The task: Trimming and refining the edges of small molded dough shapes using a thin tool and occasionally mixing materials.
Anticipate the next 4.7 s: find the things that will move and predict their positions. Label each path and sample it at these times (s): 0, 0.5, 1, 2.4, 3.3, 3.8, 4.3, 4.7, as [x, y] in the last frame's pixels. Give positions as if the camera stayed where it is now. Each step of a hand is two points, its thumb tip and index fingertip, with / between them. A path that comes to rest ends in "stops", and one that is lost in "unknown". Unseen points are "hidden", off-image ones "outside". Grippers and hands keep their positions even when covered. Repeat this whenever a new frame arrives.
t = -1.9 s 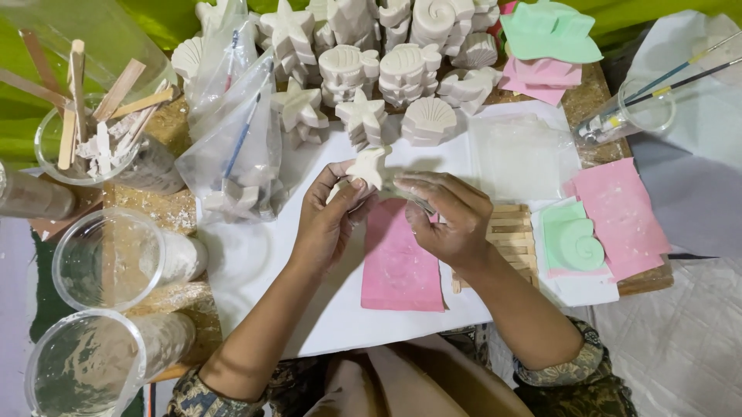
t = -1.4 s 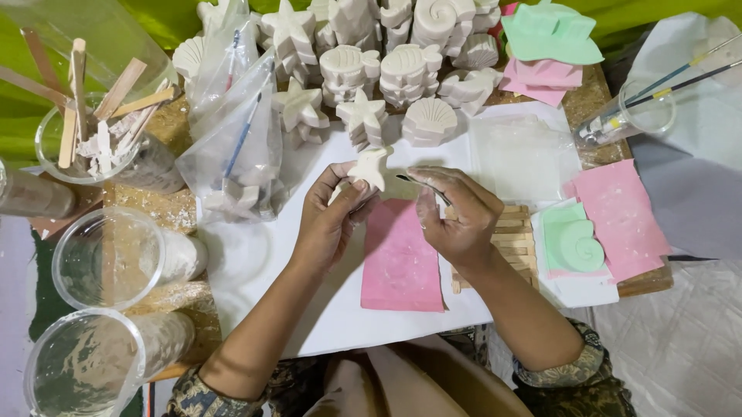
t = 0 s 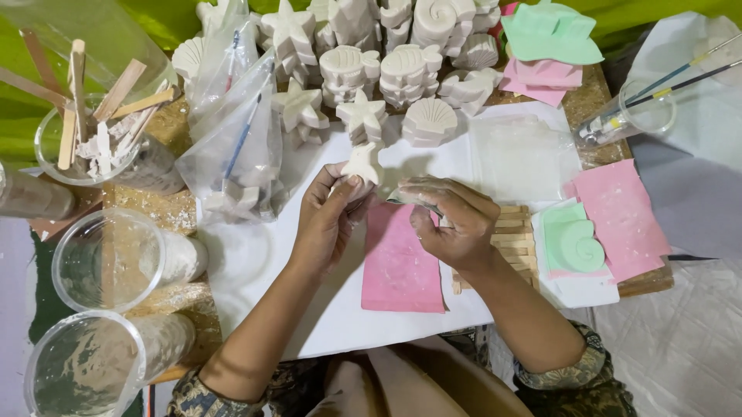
white molded plaster sea-creature figure: [362, 166] [373, 173] [372, 176] [370, 179] [364, 176] [358, 172] [366, 178] [369, 178]
small folded gray sandpaper piece: [410, 200] [414, 186] [438, 174] [424, 189] [420, 185] [413, 201] [401, 193] [407, 193]
left hand: [358, 180]/[357, 174] [370, 185]/[368, 177] [366, 187]/[362, 169] [369, 186]/[365, 159] [361, 181]/[358, 152] [352, 175]/[350, 148] [370, 183]/[369, 151] [372, 182]/[373, 150]
right hand: [417, 190]/[407, 188] [423, 177]/[410, 169] [438, 175]/[427, 166] [429, 181]/[412, 182] [429, 183]/[410, 180] [416, 198]/[400, 195] [414, 189]/[394, 187] [418, 190]/[403, 190]

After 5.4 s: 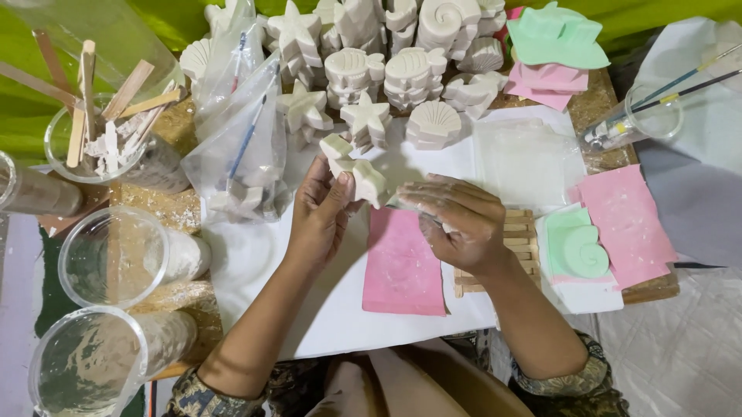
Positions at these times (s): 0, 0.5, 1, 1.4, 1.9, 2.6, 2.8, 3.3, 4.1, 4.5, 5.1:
white molded plaster sea-creature figure: [358, 173] [369, 176] [372, 178] [357, 171] [357, 168] [379, 180] [383, 183] [387, 183] [390, 184] [388, 183] [375, 182]
small folded gray sandpaper piece: [408, 204] [420, 183] [418, 186] [398, 209] [411, 203] [417, 190] [408, 190] [411, 195] [425, 187] [419, 198] [414, 179]
left hand: [348, 172]/[352, 143] [361, 184]/[363, 166] [361, 181]/[365, 160] [342, 173]/[354, 160] [341, 172]/[349, 153] [367, 185]/[367, 170] [374, 190]/[373, 175] [378, 192]/[372, 176] [375, 193]/[368, 173] [375, 193]/[364, 171] [360, 177]/[366, 164]
right hand: [415, 205]/[401, 201] [428, 186]/[415, 179] [421, 191]/[410, 186] [402, 204]/[392, 206] [417, 200]/[410, 201] [424, 187]/[417, 188] [419, 185]/[409, 187] [428, 183]/[410, 186] [447, 176]/[424, 184] [439, 181]/[421, 187] [429, 181]/[422, 179]

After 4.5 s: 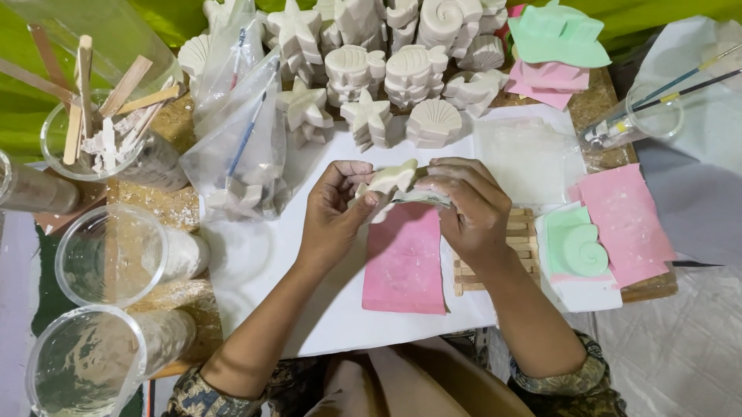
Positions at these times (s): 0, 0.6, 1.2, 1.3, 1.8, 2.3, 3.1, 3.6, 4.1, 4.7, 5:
white molded plaster sea-creature figure: [388, 182] [376, 181] [377, 183] [374, 181] [377, 184] [388, 191] stops
small folded gray sandpaper piece: [420, 197] [416, 177] [400, 183] [404, 182] [409, 181] [416, 180] [423, 183] [422, 186] [431, 181] [422, 189] [421, 186]
left hand: [375, 191]/[365, 169] [360, 176]/[366, 162] [363, 176]/[377, 171] [358, 175]/[373, 172] [353, 179]/[371, 176] [374, 184]/[388, 180] [375, 184]/[389, 182] [379, 186]/[392, 187] stops
right hand: [440, 180]/[422, 186] [431, 179]/[424, 177] [413, 178]/[405, 179] [417, 175]/[410, 177] [434, 169]/[428, 169] [431, 179]/[411, 167] [433, 177]/[417, 172] [439, 175]/[421, 175] [444, 174]/[427, 171] [436, 179]/[419, 180] [435, 177]/[421, 176]

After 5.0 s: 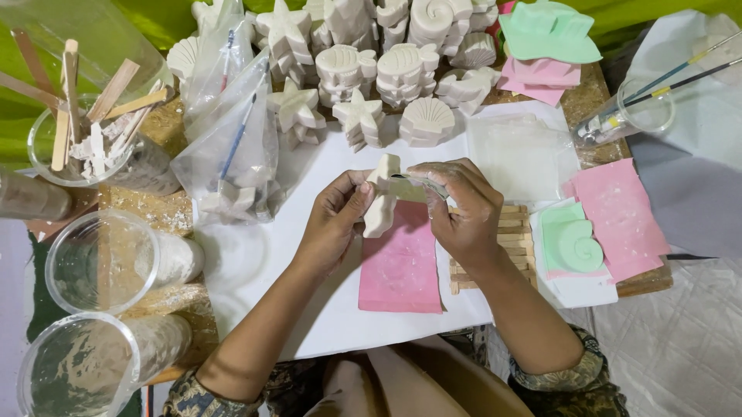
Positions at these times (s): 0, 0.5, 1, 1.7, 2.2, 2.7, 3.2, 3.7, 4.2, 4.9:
white molded plaster sea-creature figure: [381, 195] [382, 194] [382, 189] [363, 176] [367, 188] [367, 191] [362, 190] stops
small folded gray sandpaper piece: [414, 185] [417, 184] [446, 166] [450, 169] [439, 185] [412, 191] [413, 201] [421, 199] [436, 207] [424, 208]
left hand: [369, 186]/[381, 190] [371, 184]/[383, 185] [370, 186]/[380, 176] [353, 176]/[355, 165] [370, 192]/[356, 169] [380, 205]/[358, 182] [374, 200]/[355, 181] [372, 197]/[354, 180] [370, 193]/[353, 177] [368, 189]/[351, 171]
right hand: [427, 176]/[413, 175] [427, 175]/[412, 173] [450, 167]/[440, 164] [443, 168]/[435, 167] [443, 178]/[429, 182] [426, 188]/[408, 186] [425, 189]/[407, 196] [428, 188]/[411, 198] [431, 197]/[419, 206] [425, 197]/[411, 205]

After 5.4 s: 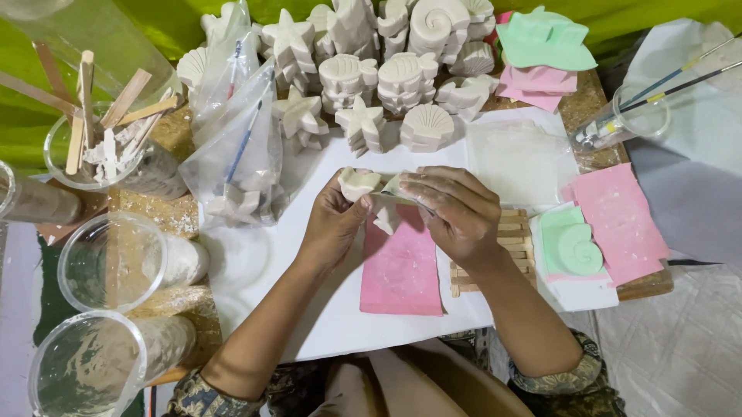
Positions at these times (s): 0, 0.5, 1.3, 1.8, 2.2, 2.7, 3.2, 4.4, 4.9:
small folded gray sandpaper piece: [401, 190] [405, 197] [396, 205] [406, 191] [405, 193] [396, 200] [410, 192] [387, 192] [388, 190]
left hand: [376, 194]/[375, 177] [361, 193]/[368, 178] [349, 184]/[360, 173] [374, 201]/[368, 183] [379, 206]/[370, 184] [383, 208]/[373, 184] [372, 192]/[368, 178] [363, 191]/[360, 189] [355, 190]/[357, 192]
right hand: [412, 190]/[401, 190] [405, 197]/[395, 200] [402, 206]/[388, 210] [413, 191]/[401, 188] [412, 193]/[399, 192] [403, 197]/[388, 198] [418, 192]/[404, 191] [397, 190]/[382, 190] [406, 189]/[389, 185]

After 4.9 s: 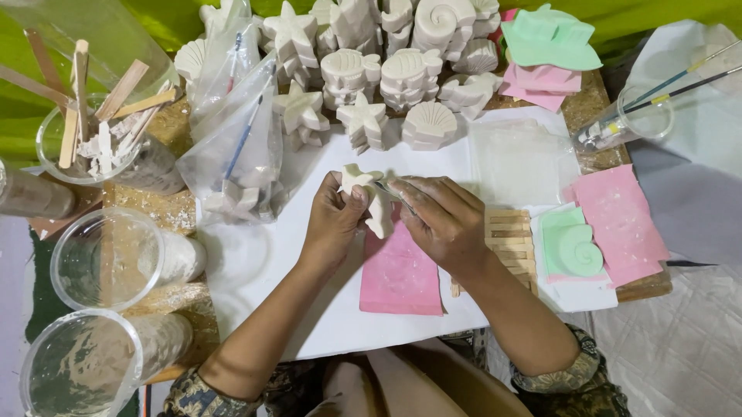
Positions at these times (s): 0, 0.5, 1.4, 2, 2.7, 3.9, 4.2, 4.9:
left hand: [356, 188]/[357, 190] [355, 185]/[355, 189] [352, 185]/[352, 187] [351, 185]/[355, 188] [342, 182]/[352, 195] [358, 183]/[358, 192] [357, 183]/[359, 192] [363, 195]/[354, 189]
right hand: [409, 188]/[391, 184] [411, 186]/[397, 180] [409, 190]/[392, 186] [411, 187]/[394, 182] [405, 183]/[392, 180] [404, 184]/[394, 181] [411, 183]/[407, 183] [402, 195]/[396, 199]

